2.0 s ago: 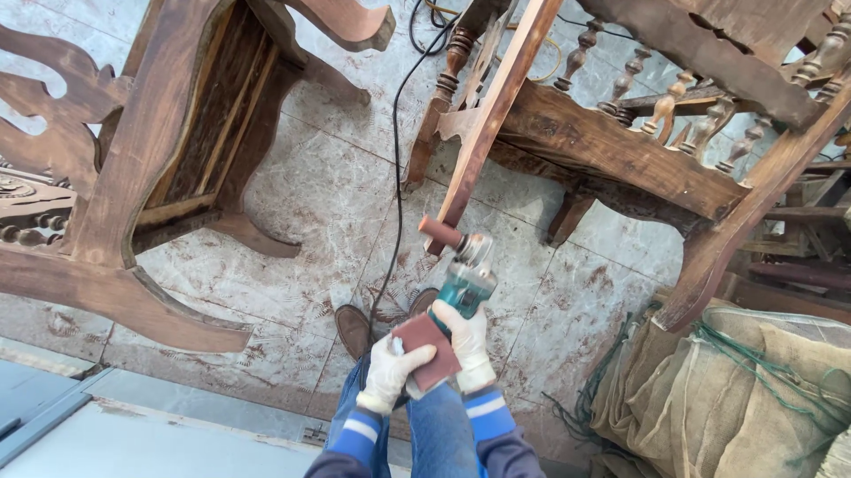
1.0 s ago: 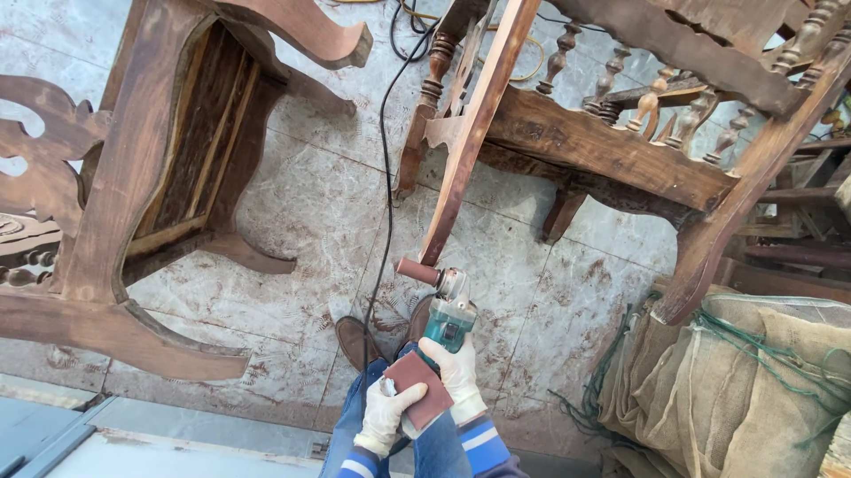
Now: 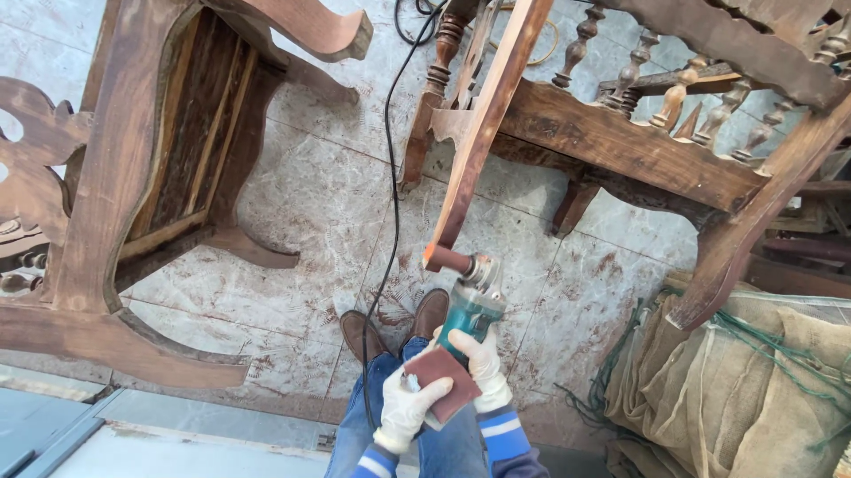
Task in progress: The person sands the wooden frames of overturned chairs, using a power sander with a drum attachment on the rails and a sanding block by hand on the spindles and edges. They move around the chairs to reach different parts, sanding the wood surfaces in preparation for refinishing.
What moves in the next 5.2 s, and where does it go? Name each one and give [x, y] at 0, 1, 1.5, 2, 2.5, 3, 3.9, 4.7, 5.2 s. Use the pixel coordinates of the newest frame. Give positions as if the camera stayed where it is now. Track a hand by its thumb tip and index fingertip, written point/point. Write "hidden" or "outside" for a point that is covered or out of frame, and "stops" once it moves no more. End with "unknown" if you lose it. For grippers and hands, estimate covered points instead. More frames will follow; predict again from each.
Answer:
teal power sander with drum attachment: [473, 307] [487, 272] [494, 247] [534, 172] [547, 132] [574, 65] [615, 10] [545, 145] [553, 103]
reddish-brown sanding block: [441, 384] [450, 347] [455, 321] [496, 257] [509, 220] [526, 147] [555, 99] [498, 239] [502, 184]
left hand: [447, 380]/[437, 353] [455, 352]/[446, 329] [460, 324]/[450, 305] [502, 253]/[487, 241] [516, 217]/[502, 205] [536, 144]/[519, 134] [563, 92]/[545, 84] [503, 235]/[487, 219] [508, 180]/[501, 171]
right hand: [454, 332]/[447, 324] [464, 300]/[468, 285] [466, 275]/[466, 263] [509, 198]/[513, 186] [524, 163]/[527, 152] [545, 93]/[554, 81] [576, 40]/[576, 34] [519, 166]/[528, 158] [521, 128]/[535, 115]

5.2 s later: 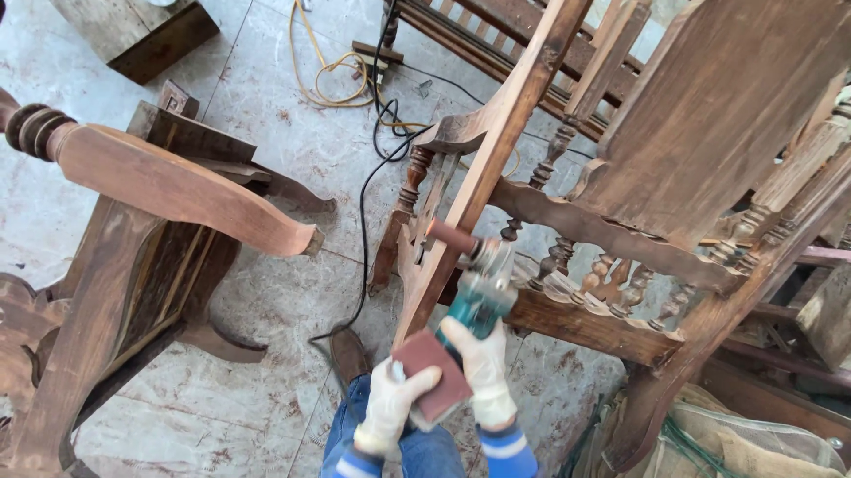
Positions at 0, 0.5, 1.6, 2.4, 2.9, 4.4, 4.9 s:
teal power sander with drum attachment: [481, 297] [473, 333] [446, 370] [428, 434] [435, 401] [399, 469] outside
reddish-brown sanding block: [431, 374] [427, 407] [408, 452] outside outside outside outside
left hand: [434, 375]/[433, 356] [432, 407]/[424, 383] [413, 454]/[409, 432] outside outside/[391, 456] outside outside
right hand: [451, 321]/[468, 302] [443, 357]/[454, 339] [422, 397]/[432, 376] [402, 459]/[415, 438] [411, 427]/[421, 409] outside/[390, 469] outside/[401, 471]

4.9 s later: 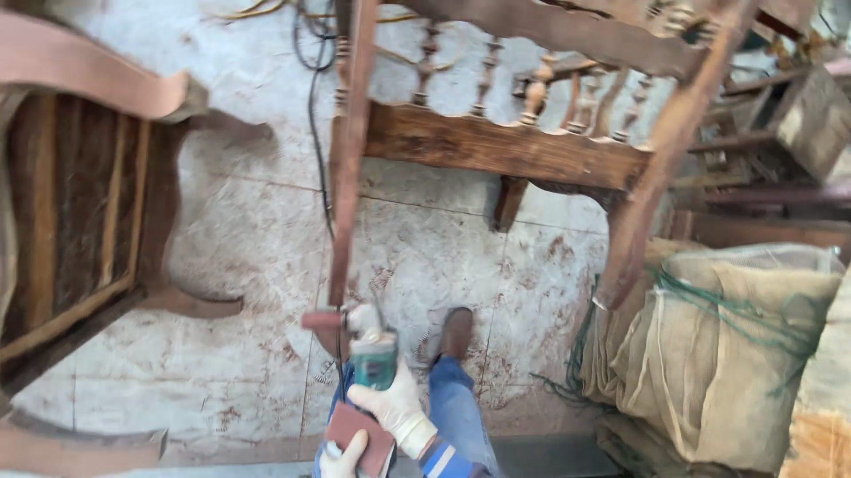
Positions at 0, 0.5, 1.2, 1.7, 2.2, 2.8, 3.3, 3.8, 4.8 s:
teal power sander with drum attachment: [372, 357] [526, 383] [636, 350] [661, 263] [653, 322] [636, 325] [579, 371] [561, 328] [547, 209]
reddish-brown sanding block: [360, 438] [469, 426] [610, 411] [644, 321] [636, 376] [607, 382] [573, 382] [533, 382] [509, 204]
right hand: [361, 382]/[380, 345] [511, 410]/[516, 390] [627, 370]/[624, 355] [646, 288]/[644, 272] [639, 340]/[636, 327] [622, 349]/[618, 337] [571, 393]/[570, 371] [548, 349]/[541, 334] [530, 206]/[513, 198]

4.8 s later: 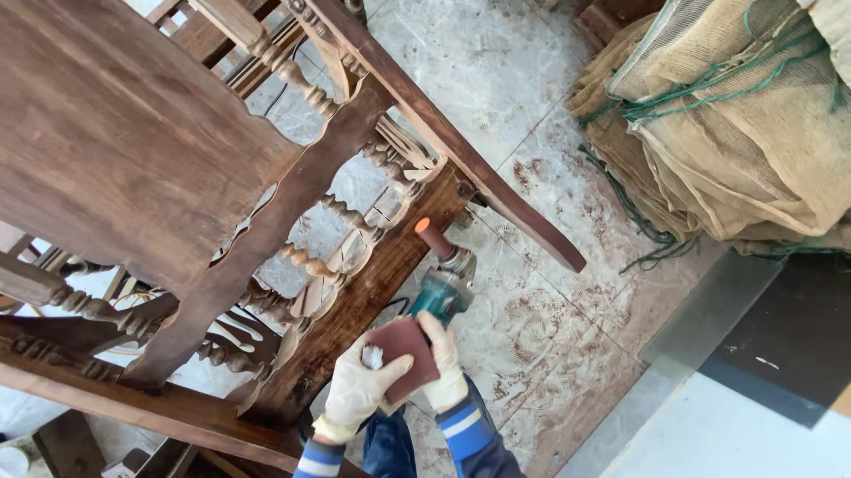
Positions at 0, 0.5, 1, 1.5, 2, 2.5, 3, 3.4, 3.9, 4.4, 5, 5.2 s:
teal power sander with drum attachment: [441, 292] [438, 292] [453, 264] [447, 282] [439, 309] [449, 278] [448, 273] [437, 290] [402, 353] [403, 342] [444, 277] [449, 271]
reddish-brown sanding block: [403, 357] [395, 356] [413, 326] [404, 348] [398, 371] [405, 341] [408, 336] [396, 355] [368, 426] [363, 420] [403, 344] [407, 335]
left hand: [408, 361]/[398, 334] [406, 354]/[397, 331] [418, 328]/[409, 307] [409, 347]/[394, 327] [409, 364]/[398, 344] [413, 342]/[404, 323] [412, 336]/[401, 316] [403, 356]/[393, 335] [375, 419]/[356, 401] [370, 415]/[357, 396] [410, 346]/[399, 327] [414, 336]/[405, 316]
right hand: [425, 315]/[411, 317] [420, 309]/[411, 307] [434, 284]/[425, 284] [425, 303]/[417, 302] [423, 319]/[417, 318] [429, 299]/[419, 298] [426, 296]/[423, 294] [420, 308]/[409, 311] [385, 371]/[379, 367] [388, 363]/[389, 354] [422, 300]/[418, 299] [430, 292]/[424, 290]

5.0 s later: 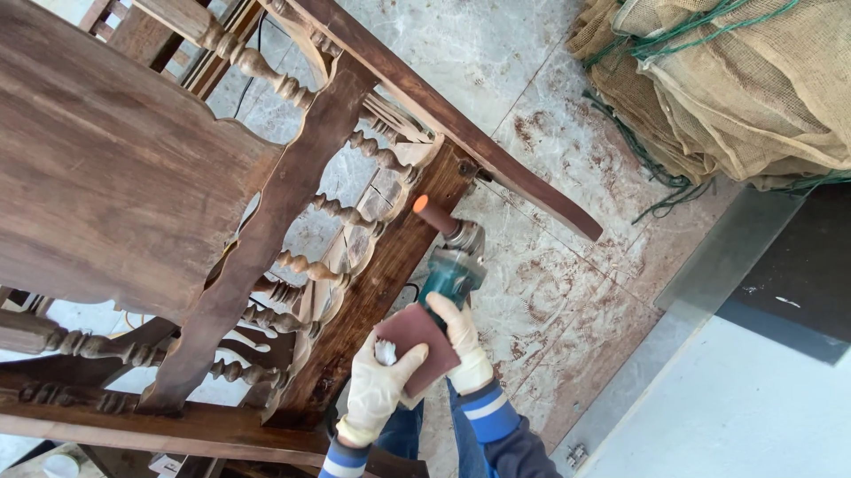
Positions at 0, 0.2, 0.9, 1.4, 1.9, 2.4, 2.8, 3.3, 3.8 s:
teal power sander with drum attachment: [451, 274] [455, 266] [443, 292] [426, 325] [405, 366] [431, 324] [466, 250] [467, 249] [438, 297]
reddish-brown sanding block: [416, 349] [419, 341] [408, 366] [391, 405] [376, 445] [393, 402] [428, 319] [424, 319] [398, 375]
left hand: [423, 352]/[410, 331] [426, 343]/[415, 320] [412, 370]/[396, 348] [399, 404]/[385, 384] [382, 439]/[363, 418] [404, 395]/[391, 374] [434, 320]/[419, 299] [432, 317]/[417, 300] [406, 370]/[391, 350]
right hand: [430, 301]/[426, 297] [438, 291]/[432, 287] [421, 321]/[417, 315] [409, 348]/[404, 344] [385, 389]/[386, 377] [415, 342]/[410, 337] [447, 270]/[438, 269] [446, 268]/[447, 256] [419, 317]/[417, 308]

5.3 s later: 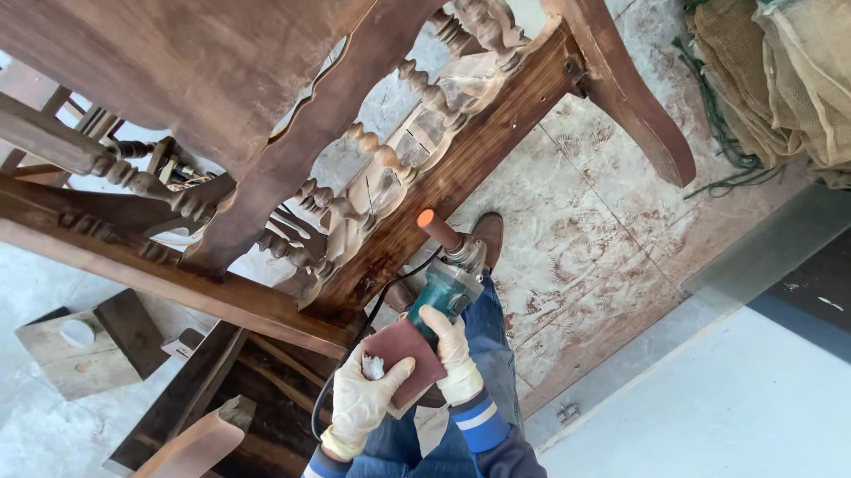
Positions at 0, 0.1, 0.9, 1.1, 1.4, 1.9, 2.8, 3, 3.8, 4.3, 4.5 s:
teal power sander with drum attachment: [448, 288] [443, 291] [548, 163] [554, 155] [554, 156] [500, 216] [443, 291] [459, 268] [479, 243] [423, 320] [440, 299]
reddish-brown sanding block: [404, 362] [400, 364] [490, 224] [498, 213] [496, 218] [450, 284] [404, 369] [419, 344] [433, 318] [406, 406] [414, 384]
left hand: [410, 362]/[396, 341] [409, 366]/[394, 343] [498, 224]/[482, 204] [507, 212]/[491, 189] [505, 217]/[487, 198] [457, 282]/[441, 265] [411, 365]/[393, 350] [424, 350]/[405, 331] [438, 319]/[420, 299] [413, 404]/[389, 384] [418, 390]/[392, 360]
right hand: [427, 309]/[419, 305] [424, 312]/[418, 306] [523, 177]/[514, 175] [529, 168]/[521, 166] [529, 170]/[525, 165] [480, 233]/[476, 226] [425, 311]/[418, 307] [441, 292]/[435, 289] [464, 265]/[458, 262] [412, 342]/[405, 345] [424, 325]/[414, 332]

